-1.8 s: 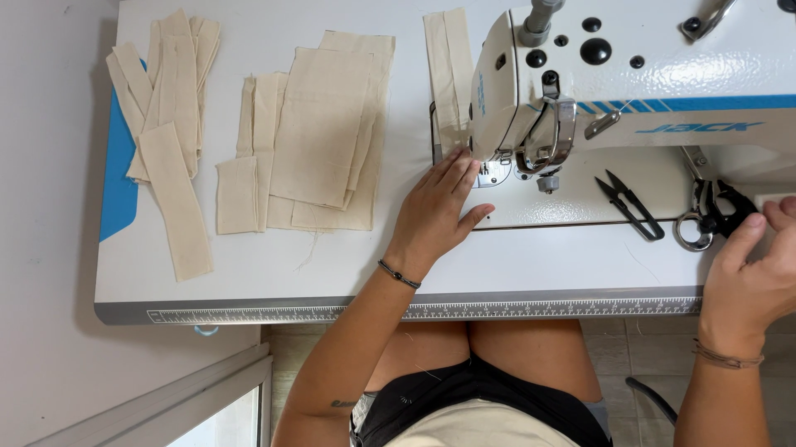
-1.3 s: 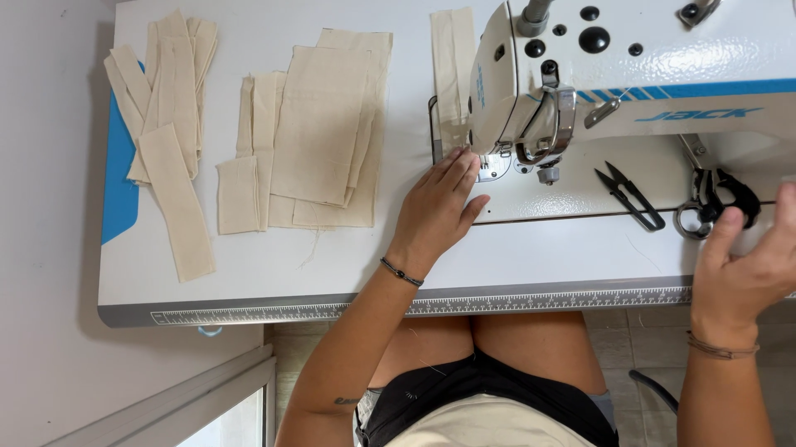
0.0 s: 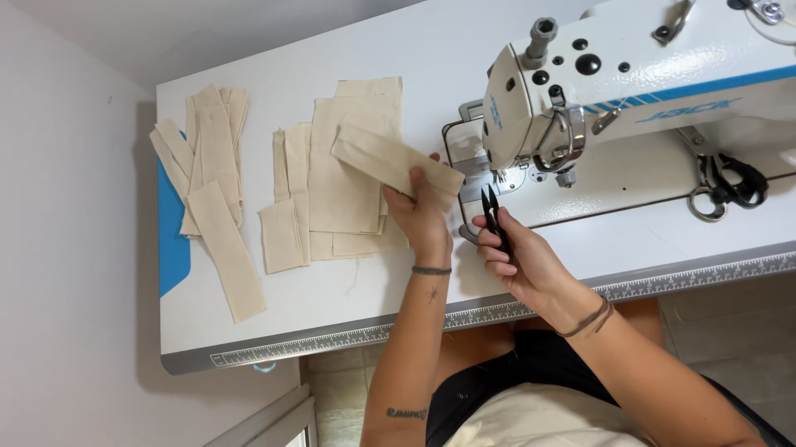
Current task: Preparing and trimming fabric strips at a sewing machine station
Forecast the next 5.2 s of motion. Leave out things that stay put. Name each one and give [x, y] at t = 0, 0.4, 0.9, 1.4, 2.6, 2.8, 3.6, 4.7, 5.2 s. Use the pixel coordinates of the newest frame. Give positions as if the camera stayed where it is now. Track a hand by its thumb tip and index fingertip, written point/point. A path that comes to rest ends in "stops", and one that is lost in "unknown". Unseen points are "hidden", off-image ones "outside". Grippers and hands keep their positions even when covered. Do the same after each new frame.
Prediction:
narrow seamed beige fabric strip: [398, 166] [395, 184] [412, 203] [501, 274] [540, 298] [537, 298] [534, 291] [536, 278] [512, 258]
black thread snips: [495, 221] [477, 217] [532, 216] [604, 223] [617, 215] [609, 248] [597, 252] [640, 183] [640, 183]
left hand: [418, 164]/[412, 165] [414, 183]/[406, 181] [429, 206]/[419, 196] [487, 254]/[492, 237] [556, 237]/[535, 237] [554, 242]/[558, 241] [558, 254]/[563, 231] [511, 221]/[492, 193] [442, 242]/[405, 220]
right hand: [501, 210]/[474, 223] [481, 206]/[464, 220] [526, 221]/[528, 210] [557, 303]/[585, 323] [629, 231]/[621, 214] [605, 254]/[602, 256] [589, 257]/[613, 271] [573, 255]/[578, 198] [560, 282]/[562, 286]

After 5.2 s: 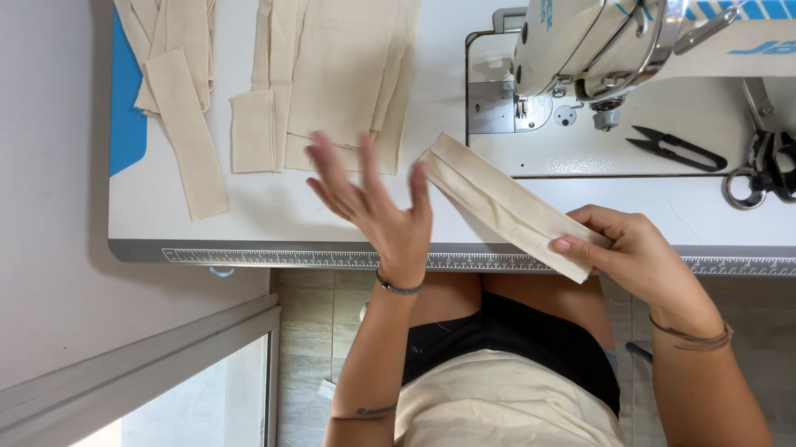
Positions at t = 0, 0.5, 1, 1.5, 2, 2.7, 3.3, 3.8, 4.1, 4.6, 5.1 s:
narrow seamed beige fabric strip: [510, 207] [477, 216] [470, 211] [469, 211] [464, 214] [470, 212] [470, 212] [470, 213] [471, 214] [454, 218] [457, 222]
black thread snips: [678, 149] [678, 149] [678, 149] [678, 149] [678, 149] [678, 149] [678, 149] [678, 149] [678, 149] [670, 161] [597, 239]
left hand: [436, 171]/[398, 136] [475, 197]/[487, 190] [463, 212]/[479, 188] [487, 247]/[479, 192] [501, 250]/[477, 194] [501, 249]/[480, 195] [500, 248]/[480, 194] [502, 248]/[491, 197] [503, 251]/[489, 199] [554, 231]/[554, 215] [551, 200]/[544, 206]
right hand: [556, 243]/[557, 248] [602, 205]/[595, 189] [524, 269]/[581, 205] [466, 291]/[489, 216] [515, 221]/[537, 192] [718, 191]/[764, 198] [613, 199]/[620, 204] [571, 226]/[585, 221] [612, 215]/[631, 216] [666, 172]/[684, 142] [588, 249]/[595, 229]

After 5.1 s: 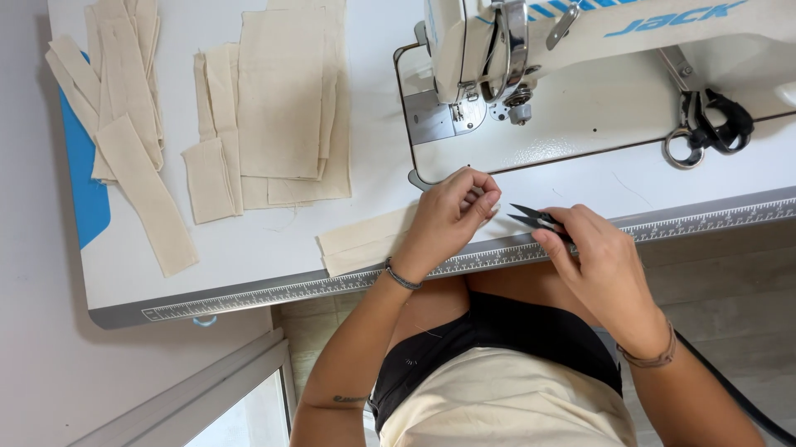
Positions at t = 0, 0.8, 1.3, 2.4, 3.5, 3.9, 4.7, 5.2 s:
narrow seamed beige fabric strip: [413, 232] [412, 233] [411, 233] [397, 230] [155, 183] stops
black thread snips: [550, 223] [540, 218] [539, 213] [616, 137] stops
wide beige fabric rectangle: [281, 93] [281, 93] [281, 93] [281, 93] [283, 82] [298, 114] [465, 256] [474, 206]
left hand: [496, 195]/[492, 202] [497, 196]/[492, 205] [498, 196]/[493, 206] [460, 286]/[446, 244] [308, 150]/[304, 147] [360, 185]/[367, 186] [351, 280]/[376, 276] [377, 182]/[374, 158]
right hand: [541, 236]/[547, 215] [528, 224]/[546, 221] [531, 219]/[555, 221] [454, 270]/[442, 245] [450, 219]/[458, 189] [461, 231]/[467, 193] [588, 241]/[570, 250] [550, 189]/[565, 184]

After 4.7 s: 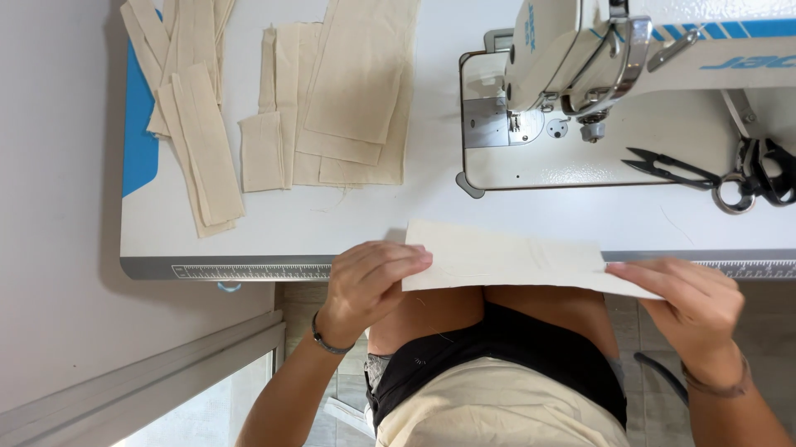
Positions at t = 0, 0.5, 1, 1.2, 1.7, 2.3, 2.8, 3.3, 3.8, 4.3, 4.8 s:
wide beige fabric rectangle: [512, 261] [517, 216] [522, 222] [515, 225] [511, 225] [508, 232] [509, 235] [508, 235] [495, 215] stops
left hand: [397, 266]/[428, 264] [429, 177]/[432, 153] [450, 165]/[446, 167] [438, 162]/[444, 181] [443, 176]/[446, 184] [524, 218]/[499, 156] [535, 253]/[510, 155] [533, 247]/[523, 177] [520, 227]/[514, 145] [510, 228]/[494, 169] [513, 217]/[506, 166]
right hand: [636, 266]/[617, 271] [599, 211]/[615, 208] [608, 205]/[605, 203] [612, 211]/[598, 222] [600, 226]/[595, 222] [555, 303]/[554, 293] [556, 215]/[584, 171] [551, 201]/[592, 153] [548, 306]/[518, 282] [498, 235]/[501, 180] [499, 241]/[516, 167]

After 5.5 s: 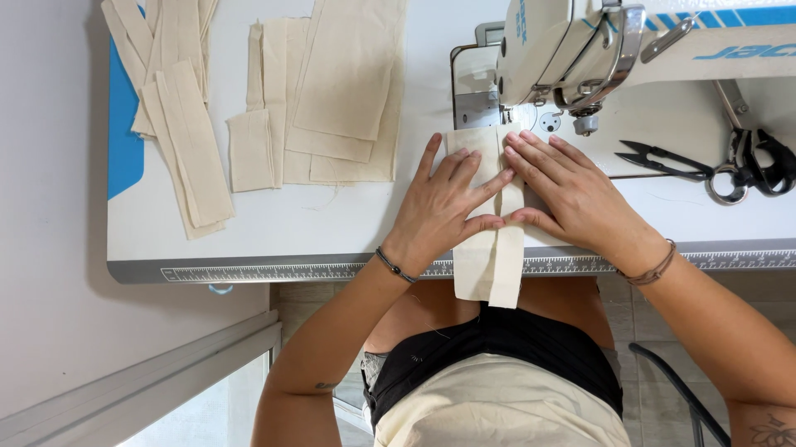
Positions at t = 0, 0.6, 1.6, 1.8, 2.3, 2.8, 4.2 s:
wide beige fabric rectangle: [488, 215] [483, 217] [481, 212] [478, 212] [485, 205] [480, 202] [481, 198]
left hand: [509, 223]/[512, 168] [508, 195]/[488, 158] [517, 178]/[507, 131] [518, 180]/[508, 136] [518, 170]/[505, 122] [515, 168]/[505, 119] [507, 267]/[507, 225]
right hand: [503, 221]/[503, 153] [500, 217]/[500, 152] [500, 222]/[508, 143] [496, 222]/[506, 146] [494, 214]/[504, 141] [498, 209]/[505, 145] [509, 280]/[503, 249]

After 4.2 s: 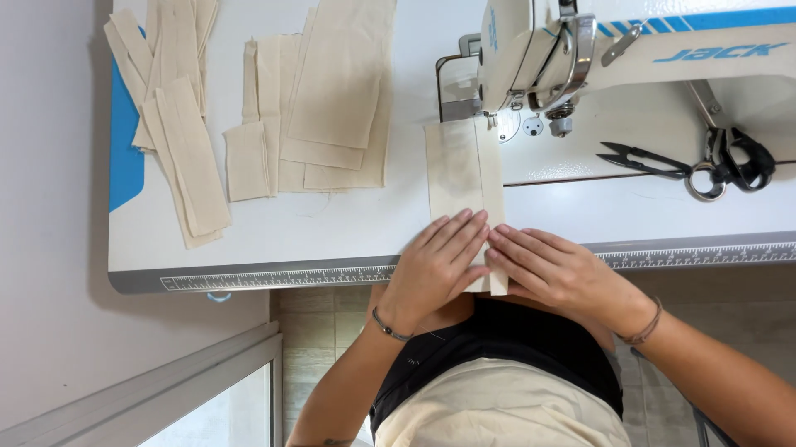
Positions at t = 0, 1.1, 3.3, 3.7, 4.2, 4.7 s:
wide beige fabric rectangle: [466, 202] [468, 207] [472, 202] [471, 192] [471, 184] [469, 168]
left hand: [495, 269]/[493, 228] [502, 241]/[487, 232] [518, 189]/[500, 135] [516, 186]/[504, 137] [513, 179]/[508, 139] [505, 164]/[503, 126]
right hand: [496, 281]/[488, 251] [509, 301]/[501, 294] unknown

